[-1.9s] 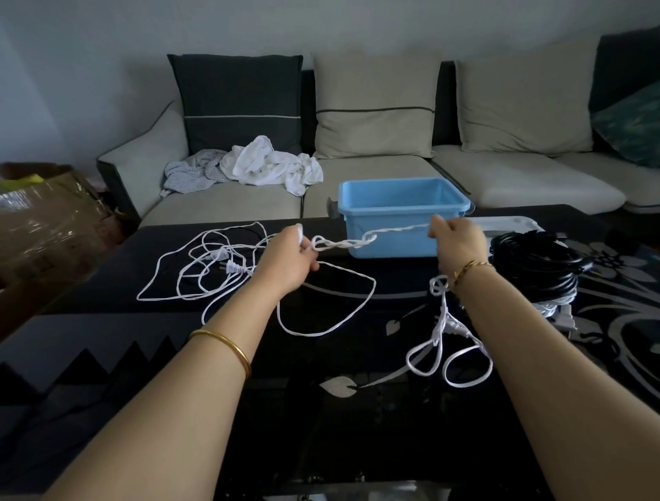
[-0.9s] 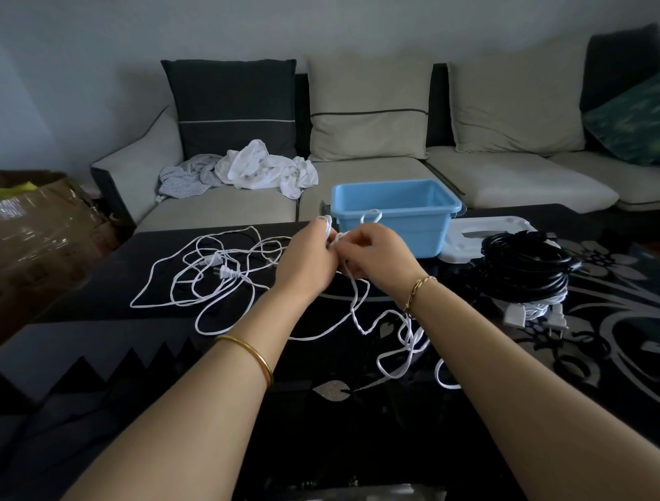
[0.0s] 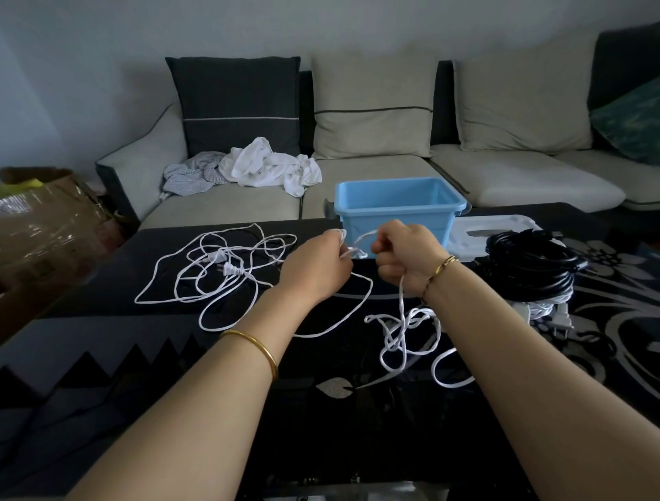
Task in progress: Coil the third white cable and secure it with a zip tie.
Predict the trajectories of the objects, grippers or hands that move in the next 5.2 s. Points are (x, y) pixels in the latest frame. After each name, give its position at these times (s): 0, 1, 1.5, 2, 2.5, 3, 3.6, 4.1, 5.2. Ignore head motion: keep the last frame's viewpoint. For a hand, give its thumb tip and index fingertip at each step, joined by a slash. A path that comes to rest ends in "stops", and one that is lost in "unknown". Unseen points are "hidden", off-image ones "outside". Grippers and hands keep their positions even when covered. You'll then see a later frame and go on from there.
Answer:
white power cable with plug: (382, 279) (373, 282) (362, 275) (350, 252) (336, 246) (323, 237) (379, 240) (353, 251) (384, 267)
left hand: (349, 247)/(341, 255) (350, 228)/(356, 259) (346, 227)/(352, 253) (327, 211)/(338, 223) (309, 206)/(336, 206) (293, 195)/(312, 198) (366, 235)/(353, 262) (341, 205)/(377, 231) (362, 241)/(363, 244)
right hand: (381, 238)/(384, 242) (419, 260)/(405, 257) (369, 255)/(362, 248) (380, 222)/(375, 244) (367, 231)/(385, 245) (344, 280)/(333, 287) (387, 227)/(390, 222) (389, 222)/(387, 240) (391, 223)/(385, 233)

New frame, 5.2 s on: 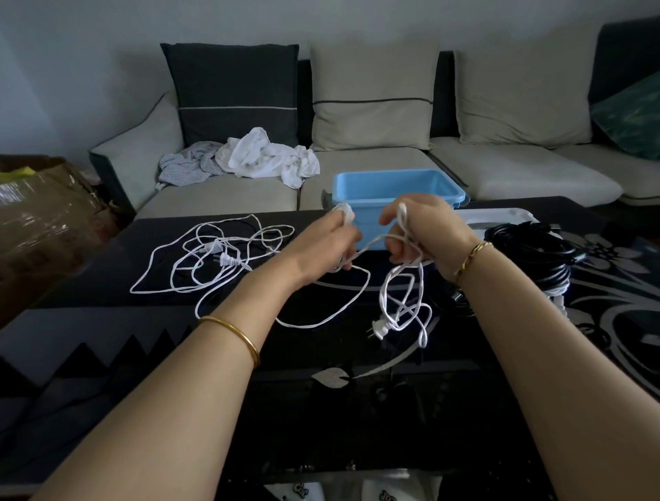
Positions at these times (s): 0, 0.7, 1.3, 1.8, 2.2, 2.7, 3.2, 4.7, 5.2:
white power cable with plug: (382, 258) (364, 235) (371, 282) (380, 288) (354, 272) (342, 233) (321, 226) (350, 259) (327, 226)
left hand: (360, 232)/(361, 235) (302, 220)/(301, 234) (329, 227)/(333, 255) (331, 246)/(329, 269) (356, 232)/(372, 252) (321, 194)/(351, 190) (294, 197)/(313, 195) (354, 213)/(364, 238) (303, 195)/(320, 194)
right hand: (389, 214)/(383, 224) (379, 249)/(379, 249) (388, 228)/(372, 233) (342, 255)/(357, 261) (371, 247)/(374, 253) (370, 234)/(360, 246) (340, 257)/(341, 276) (373, 243)/(373, 246) (365, 283)/(360, 281)

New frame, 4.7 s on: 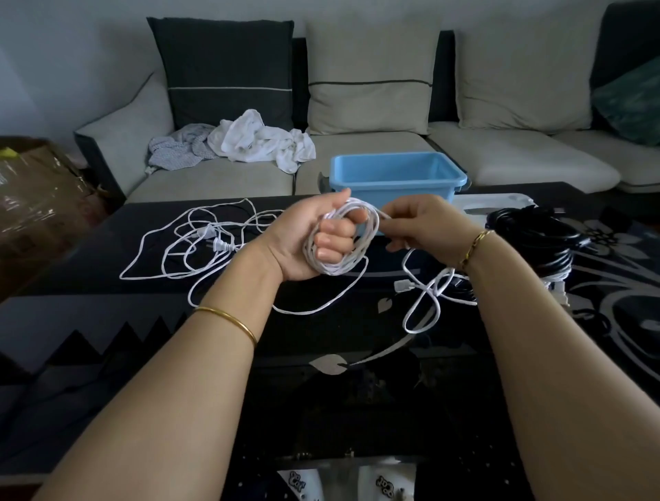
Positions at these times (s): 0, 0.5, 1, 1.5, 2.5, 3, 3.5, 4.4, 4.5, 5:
white power cable with plug: (349, 243) (325, 208) (341, 240) (323, 232) (350, 248) (357, 234) (354, 243) (327, 203) (339, 210) (352, 245)
left hand: (353, 194)/(364, 220) (299, 176)/(318, 174) (340, 211)/(345, 223) (310, 196)/(327, 203) (353, 237)/(363, 250) (351, 231)/(348, 253) (372, 207)/(385, 243) (306, 162)/(326, 173) (329, 172)/(338, 183) (376, 203)/(386, 264)
right hand: (373, 227)/(373, 230) (364, 268)/(359, 266) (373, 224)/(364, 230) (368, 244)/(364, 249) (413, 227)/(393, 223) (375, 215)/(379, 223) (409, 205)/(410, 225) (353, 251)/(358, 263) (359, 232)/(366, 242) (423, 181)/(416, 181)

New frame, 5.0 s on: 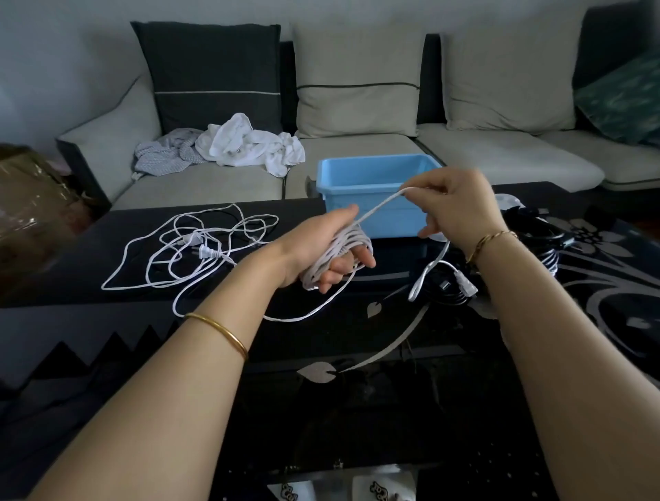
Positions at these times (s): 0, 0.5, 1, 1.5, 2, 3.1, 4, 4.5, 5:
white power cable with plug: (338, 250) (331, 221) (319, 212) (351, 242) (344, 252) (305, 215) (334, 212) (358, 241) (373, 244)
left hand: (360, 207)/(373, 269) (324, 187)/(366, 198) (289, 168)/(324, 175) (357, 208)/(363, 240) (374, 204)/(389, 256) (284, 171)/(302, 182) (323, 162)/(338, 190) (358, 190)/(350, 200) (381, 202)/(369, 204)
right hand: (407, 184)/(401, 185) (359, 222)/(355, 239) (345, 270)/(348, 280) (370, 219)/(360, 220) (413, 214)/(397, 212) (329, 226)/(325, 246) (344, 212)/(359, 227) (369, 227)/(377, 239) (381, 230)/(388, 239)

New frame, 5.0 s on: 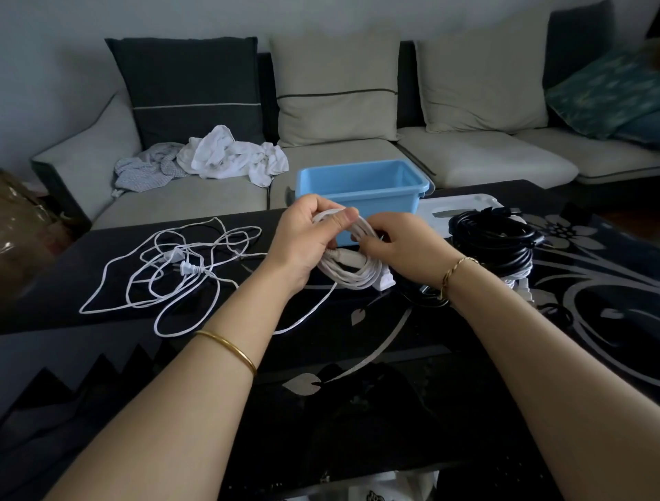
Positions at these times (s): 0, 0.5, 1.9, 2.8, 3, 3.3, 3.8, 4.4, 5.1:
white power cable with plug: (350, 253) (369, 257) (455, 308) (349, 286) (335, 293) (327, 289) (336, 291) (341, 285) (342, 284)
black cable tie strap: hidden hidden (557, 310) (365, 263) (331, 276) (329, 276) hidden hidden (352, 250)
left hand: (355, 211)/(343, 213) (369, 223)/(354, 227) (466, 268)/(459, 276) (349, 244)/(342, 256) (335, 244)/(326, 257) (329, 241)/(323, 252) (342, 236)/(336, 250) (347, 232)/(342, 240) (340, 235)/(343, 256)
right hand: (357, 239)/(365, 246) (383, 239)/(394, 252) (568, 325)/(569, 330) (378, 259)/(364, 262) (344, 272)/(331, 275) (335, 276)/(310, 275) (336, 266)/(321, 267) (347, 249)/(356, 240) (337, 254)/(361, 251)

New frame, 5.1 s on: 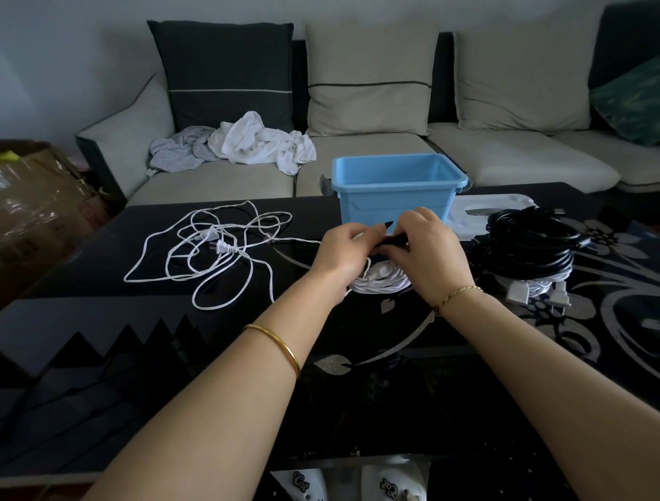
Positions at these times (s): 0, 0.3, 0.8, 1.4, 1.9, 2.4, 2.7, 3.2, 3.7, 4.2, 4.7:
white power cable with plug: (378, 272) (380, 271) (379, 269) (391, 260) (398, 264) (392, 261) (392, 263) (394, 264) (380, 262) (384, 262) (392, 263)
black cable tie strap: (392, 239) (397, 234) (395, 236) (400, 225) (401, 218) (394, 232) (393, 236) (394, 235) (383, 234) (384, 229) (396, 228)
left hand: (381, 224)/(382, 244) (376, 225)/(383, 236) (382, 228)/(380, 239) (385, 230)/(393, 230) (386, 231)/(392, 234) (396, 246)/(390, 229) (390, 244)/(381, 230) (388, 240)/(382, 229) (375, 238)/(380, 228) (377, 242)/(384, 229) (391, 248)/(390, 232)
right hand: (376, 242)/(401, 241) (384, 241)/(396, 237) (383, 237)/(392, 232) (395, 217)/(396, 214) (393, 219)/(401, 221) (392, 217)/(402, 207) (389, 220)/(393, 234) (389, 221)/(391, 229) (385, 246)/(383, 236) (384, 232)/(388, 230) (390, 234)/(400, 222)

